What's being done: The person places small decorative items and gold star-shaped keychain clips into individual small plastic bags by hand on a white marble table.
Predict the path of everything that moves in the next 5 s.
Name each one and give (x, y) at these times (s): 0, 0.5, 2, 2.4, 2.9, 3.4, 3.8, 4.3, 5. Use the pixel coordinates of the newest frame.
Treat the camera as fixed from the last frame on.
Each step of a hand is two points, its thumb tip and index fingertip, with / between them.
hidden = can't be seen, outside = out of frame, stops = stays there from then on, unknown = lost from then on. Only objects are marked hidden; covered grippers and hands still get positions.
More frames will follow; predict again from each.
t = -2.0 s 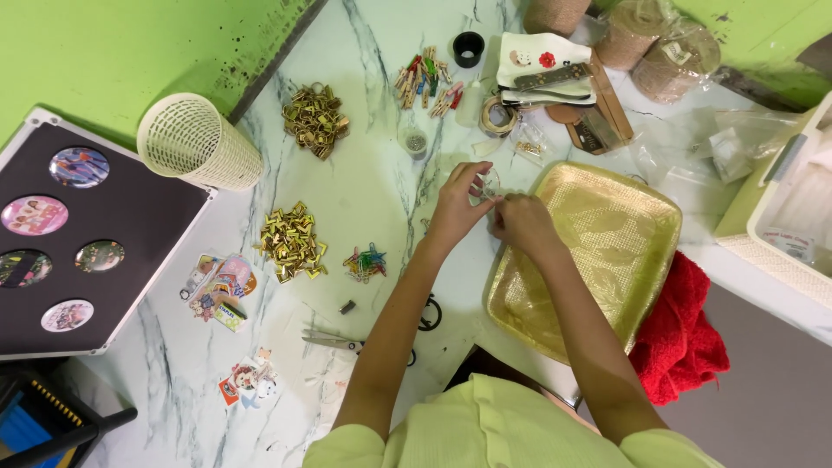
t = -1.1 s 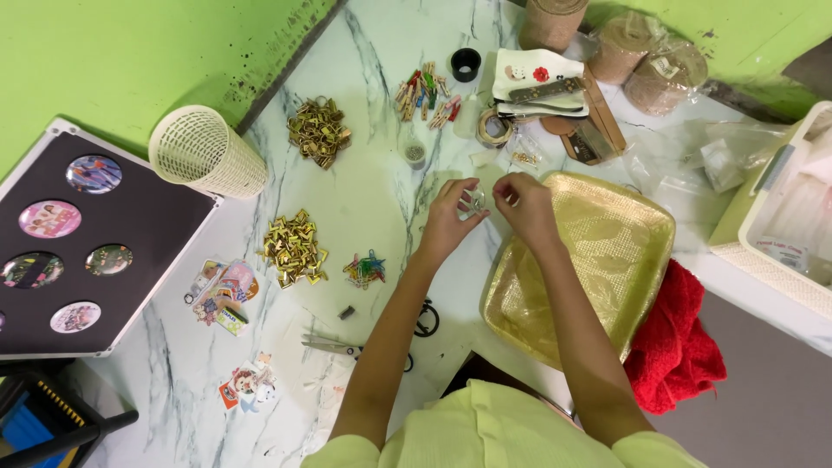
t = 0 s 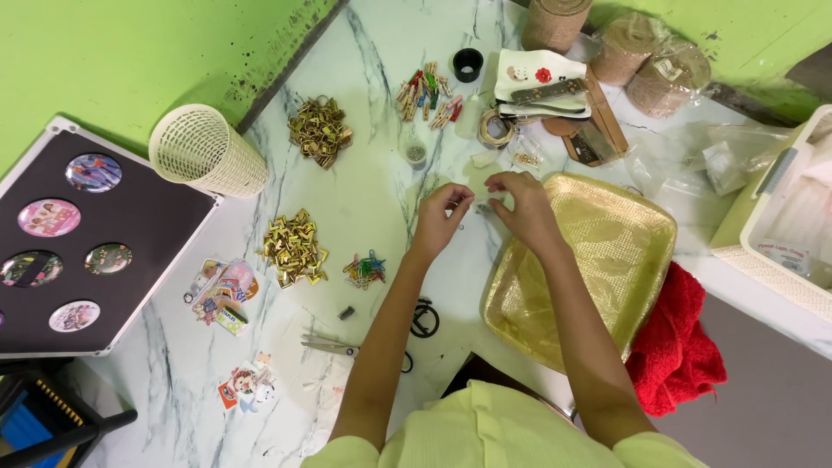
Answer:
small clear bag of silver pieces: (481, 204) (481, 198) (456, 189) (457, 186) (454, 188) (473, 173) (451, 166) stops
larger clear zip bag: (673, 183) (673, 183) (673, 183) (673, 183) (673, 183) (673, 183) (673, 183) (634, 187) (589, 165)
left hand: (470, 200)/(469, 195) (475, 200)/(472, 186) (452, 184)/(448, 173) (444, 174)/(429, 166) (455, 188)/(449, 172) (460, 169)/(456, 161) (550, 179)/(550, 171) (674, 190)/(674, 168) (578, 154)/(579, 142)
right hand: (490, 202)/(490, 183) (491, 198)/(494, 181) (461, 180)/(460, 171) (467, 169)/(483, 159) (462, 186)/(466, 172) (490, 178)/(497, 156) (575, 196)/(581, 175) (664, 214)/(688, 204) (646, 204)/(676, 178)

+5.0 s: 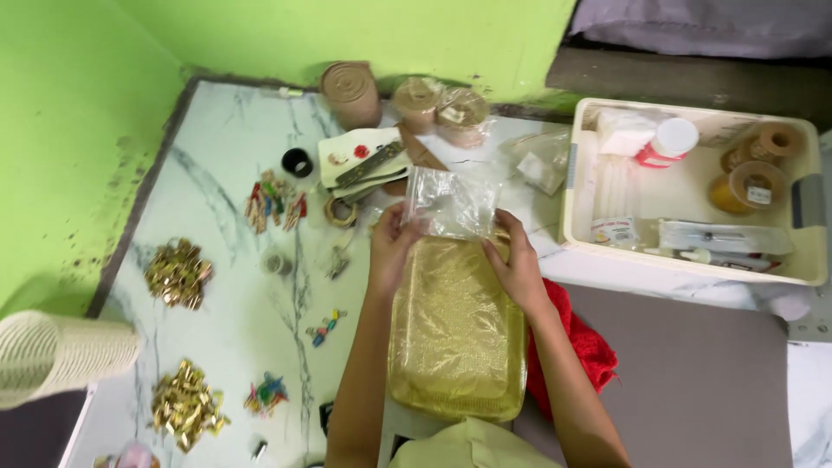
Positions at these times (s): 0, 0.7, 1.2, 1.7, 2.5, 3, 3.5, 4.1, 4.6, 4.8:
larger clear zip bag: (450, 204) (403, 268) (326, 330) (263, 399) (157, 462) outside outside outside (175, 463) (174, 459)
left hand: (418, 219)/(415, 207) (367, 307)/(370, 301) (339, 359)/(341, 356) (263, 437)/(257, 426) outside outside outside outside outside outside
right hand: (487, 241)/(500, 211) (433, 275)/(444, 248) (338, 382)/(329, 352) (271, 443)/(222, 420) outside outside outside (134, 460)/(106, 465) outside outside

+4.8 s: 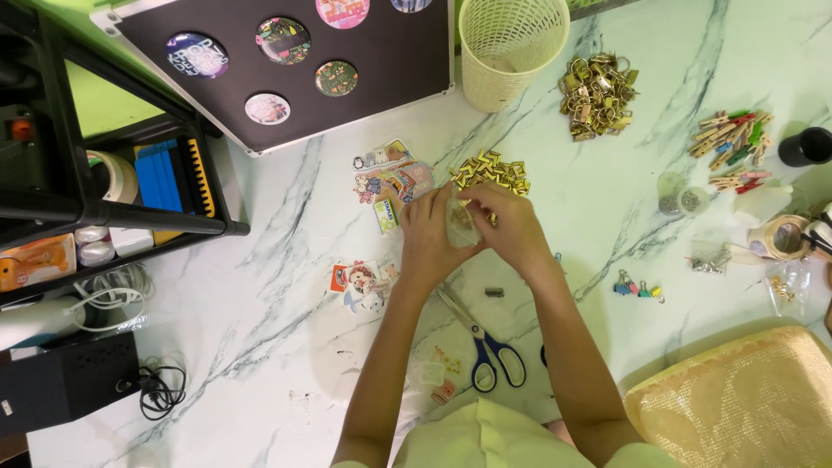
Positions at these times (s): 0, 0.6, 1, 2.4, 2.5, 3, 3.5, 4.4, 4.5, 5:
left hand: (487, 243)/(449, 183) (490, 248)/(449, 183) (482, 242)/(449, 182) (490, 247)/(453, 181) (491, 247)/(454, 180) (491, 253)/(454, 185) (491, 250)/(454, 184) (464, 235)/(425, 182) (466, 236)/(426, 181) (463, 246)/(429, 187)
right hand: (471, 209)/(462, 193) (480, 204)/(477, 191) (464, 221)/(456, 201) (478, 214)/(474, 194) (490, 218)/(485, 195) (488, 229)/(488, 218) (471, 222)/(467, 202) (455, 250)/(451, 238) (456, 248)/(451, 237) (489, 245)/(483, 213)

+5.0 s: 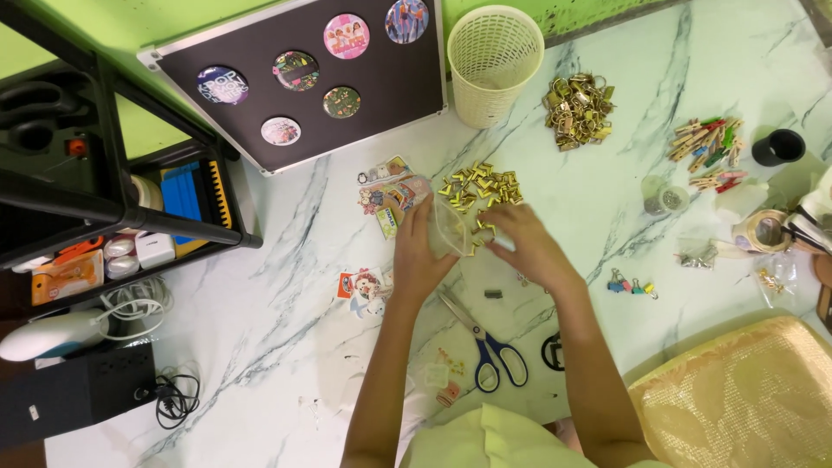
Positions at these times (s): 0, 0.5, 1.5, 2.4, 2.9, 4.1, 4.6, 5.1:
larger clear zip bag: (443, 221) (433, 216) (467, 205) stops
bunch of shiny gold star-like clips: (481, 191) (481, 191) (485, 171) (486, 163) stops
left hand: (463, 250)/(429, 195) (453, 241)/(418, 188) (474, 229)/(451, 173) (481, 230)/(453, 175) (484, 227)/(449, 172) (490, 228)/(453, 172) (483, 230)/(452, 172) (493, 226)/(452, 173)
right hand: (487, 247)/(480, 217) (474, 220)/(471, 208) (496, 225)/(479, 179) (479, 201)/(477, 191) (488, 198)/(486, 184) (487, 196)/(486, 181) (474, 210)/(469, 191) (502, 240)/(503, 200)

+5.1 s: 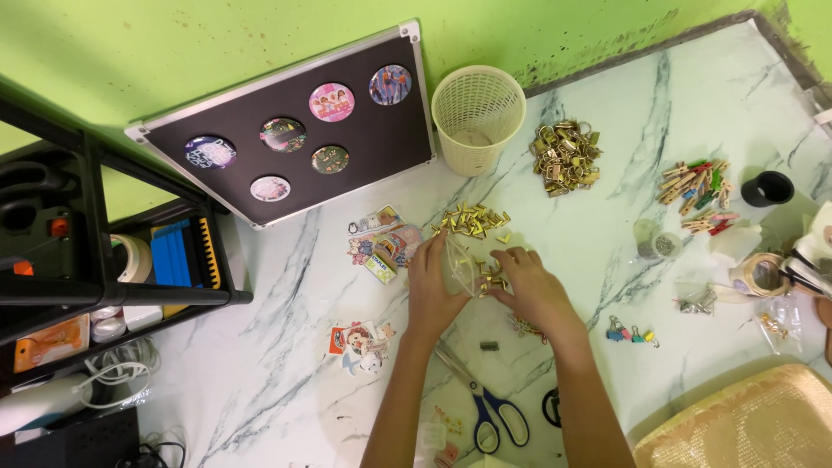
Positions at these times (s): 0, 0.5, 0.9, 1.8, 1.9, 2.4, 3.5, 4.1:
bunch of shiny gold star-like clips: (473, 225) (473, 225) (473, 225) (473, 225) (473, 225) (473, 225) (452, 220) (444, 225)
right hand: (494, 294)/(493, 254) (477, 276)/(469, 257) (478, 263)/(480, 252) (469, 270)/(468, 261) (472, 267)/(469, 254) (508, 297)/(511, 245) (469, 241)/(464, 228) (459, 258)/(458, 250)

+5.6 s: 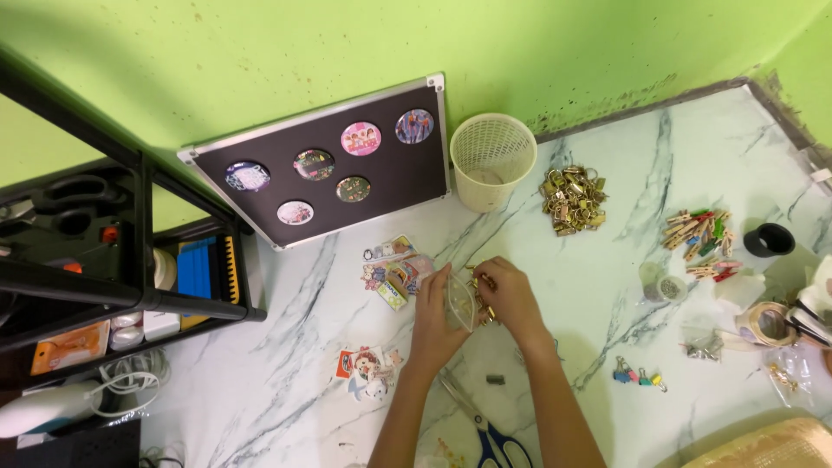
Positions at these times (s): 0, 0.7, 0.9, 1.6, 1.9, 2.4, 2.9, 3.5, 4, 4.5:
larger clear zip bag: (459, 299) (458, 301) (458, 303) (457, 306) (457, 307) (449, 305) (435, 306) (437, 307) (458, 304) (469, 304)
bunch of shiny gold star-like clips: (482, 299) (484, 294) (484, 294) (481, 307) (487, 315) (471, 303) (438, 308) (439, 312) (457, 305) (468, 307)
left hand: (487, 317)/(448, 264) (484, 316)/(447, 266) (487, 318)/(446, 267) (485, 323)/(447, 270) (486, 321)/(448, 270) (472, 325)/(447, 270) (466, 317)/(423, 271) (468, 318)/(426, 273) (487, 320)/(449, 267) (495, 319)/(461, 267)
right hand: (481, 282)/(477, 273) (480, 287)/(473, 271) (488, 312)/(494, 264) (481, 294)/(482, 286) (488, 292)/(488, 283) (455, 305)/(459, 296) (461, 297)/(456, 265) (470, 304)/(465, 294) (482, 317)/(473, 302) (482, 305)/(475, 288)

